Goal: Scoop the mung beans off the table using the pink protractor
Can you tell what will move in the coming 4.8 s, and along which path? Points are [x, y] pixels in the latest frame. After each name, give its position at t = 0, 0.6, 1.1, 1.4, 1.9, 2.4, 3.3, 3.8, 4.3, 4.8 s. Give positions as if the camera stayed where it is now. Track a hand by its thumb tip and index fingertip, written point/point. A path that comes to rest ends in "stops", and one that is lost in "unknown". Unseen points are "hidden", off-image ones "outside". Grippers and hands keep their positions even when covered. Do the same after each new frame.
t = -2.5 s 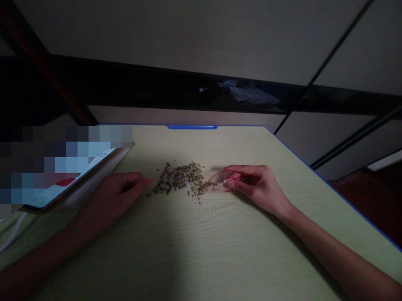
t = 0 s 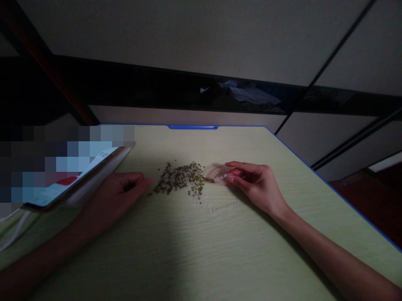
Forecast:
pink transparent protractor: [218, 175] [217, 179] [217, 182] [216, 183] [216, 186] [215, 191] [218, 183] [215, 183] [215, 188] [216, 184]
right hand: [228, 178]/[222, 167] [227, 182]/[220, 171] [225, 184]/[219, 173] [224, 185]/[218, 174] [226, 187]/[218, 176] [224, 194]/[217, 181] [226, 184]/[221, 173] [223, 186]/[217, 174] [224, 190]/[217, 178] [224, 186]/[217, 175]

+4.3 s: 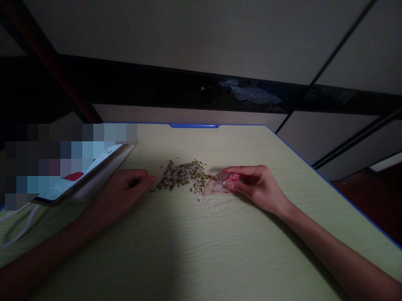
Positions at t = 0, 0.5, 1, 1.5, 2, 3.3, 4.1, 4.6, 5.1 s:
pink transparent protractor: [217, 185] [218, 180] [214, 183] [211, 183] [206, 183] [203, 200] [207, 182] [203, 182] [200, 198]
small batch of white rice grains: [220, 204] [220, 204] [220, 204] [220, 204] [220, 204] [211, 218] [207, 215] stops
right hand: [225, 187]/[218, 174] [226, 182]/[219, 172] [223, 185]/[216, 174] [220, 185]/[214, 174] [216, 185]/[209, 174] [213, 199]/[203, 189] [215, 183]/[211, 172] [212, 184]/[206, 173] [208, 198]/[200, 184]

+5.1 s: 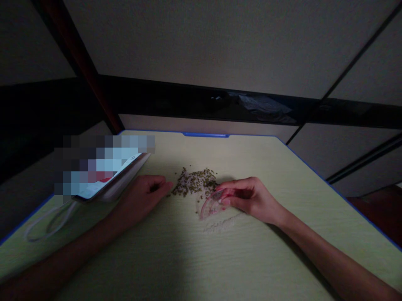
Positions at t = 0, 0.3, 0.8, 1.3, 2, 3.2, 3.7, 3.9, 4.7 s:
pink transparent protractor: [214, 205] [218, 195] [227, 185] [229, 184] [225, 184] [220, 194] [216, 204] [217, 196] [224, 184]
right hand: [222, 205]/[214, 192] [226, 199]/[219, 183] [234, 187]/[228, 177] [235, 186]/[229, 175] [231, 186]/[224, 175] [228, 194]/[220, 182] [225, 205]/[216, 192] [226, 199]/[218, 185] [231, 187]/[226, 175]

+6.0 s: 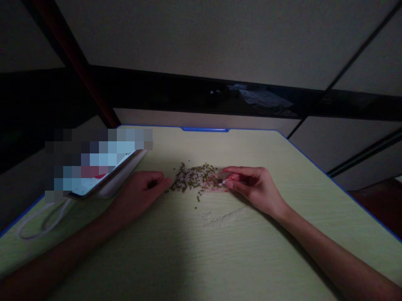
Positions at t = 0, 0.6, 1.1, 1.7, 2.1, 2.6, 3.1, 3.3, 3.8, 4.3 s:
pink transparent protractor: [216, 182] [214, 186] [214, 186] [214, 182] [209, 183] [212, 191] [208, 196] [209, 197] [208, 223] [218, 257]
small batch of white rice grains: [220, 218] [220, 218] [220, 218] [220, 218] [220, 218] [220, 218] [220, 218] [219, 219] [217, 235] [229, 264]
right hand: [226, 184]/[219, 174] [222, 189]/[213, 176] [223, 188]/[215, 175] [223, 185]/[215, 173] [218, 187]/[210, 175] [222, 192]/[214, 180] [217, 198]/[209, 184] [218, 199]/[209, 184] [217, 221]/[206, 209] [225, 245]/[207, 241]

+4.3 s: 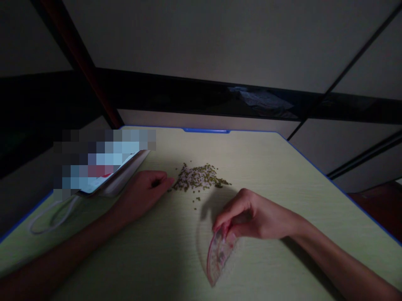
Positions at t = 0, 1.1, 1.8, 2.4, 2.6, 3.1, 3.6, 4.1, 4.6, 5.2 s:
pink transparent protractor: [220, 253] [240, 192] [257, 276] [246, 296] outside [262, 276] outside [267, 291] outside outside
small batch of white rice grains: [231, 262] [250, 271] outside outside outside outside outside outside outside outside
right hand: [227, 242]/[209, 239] [248, 196]/[241, 184] [274, 289]/[261, 262] [256, 287]/[239, 272] outside/[256, 288] [279, 291]/[262, 259] outside/[275, 300] outside/[265, 269] outside/[272, 293] outside/[277, 289]

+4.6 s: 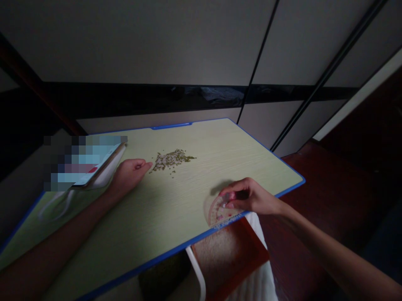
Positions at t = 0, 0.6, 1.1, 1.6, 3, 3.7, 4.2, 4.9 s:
pink transparent protractor: [220, 211] [221, 208] [217, 212] [218, 211] [220, 202] [204, 147] [185, 141] [185, 146]
right hand: [226, 209]/[219, 202] [229, 207]/[220, 198] [223, 210]/[215, 202] [225, 210]/[218, 203] [228, 203]/[219, 192] [207, 147]/[206, 142] [188, 141]/[186, 136] [188, 145]/[184, 141]

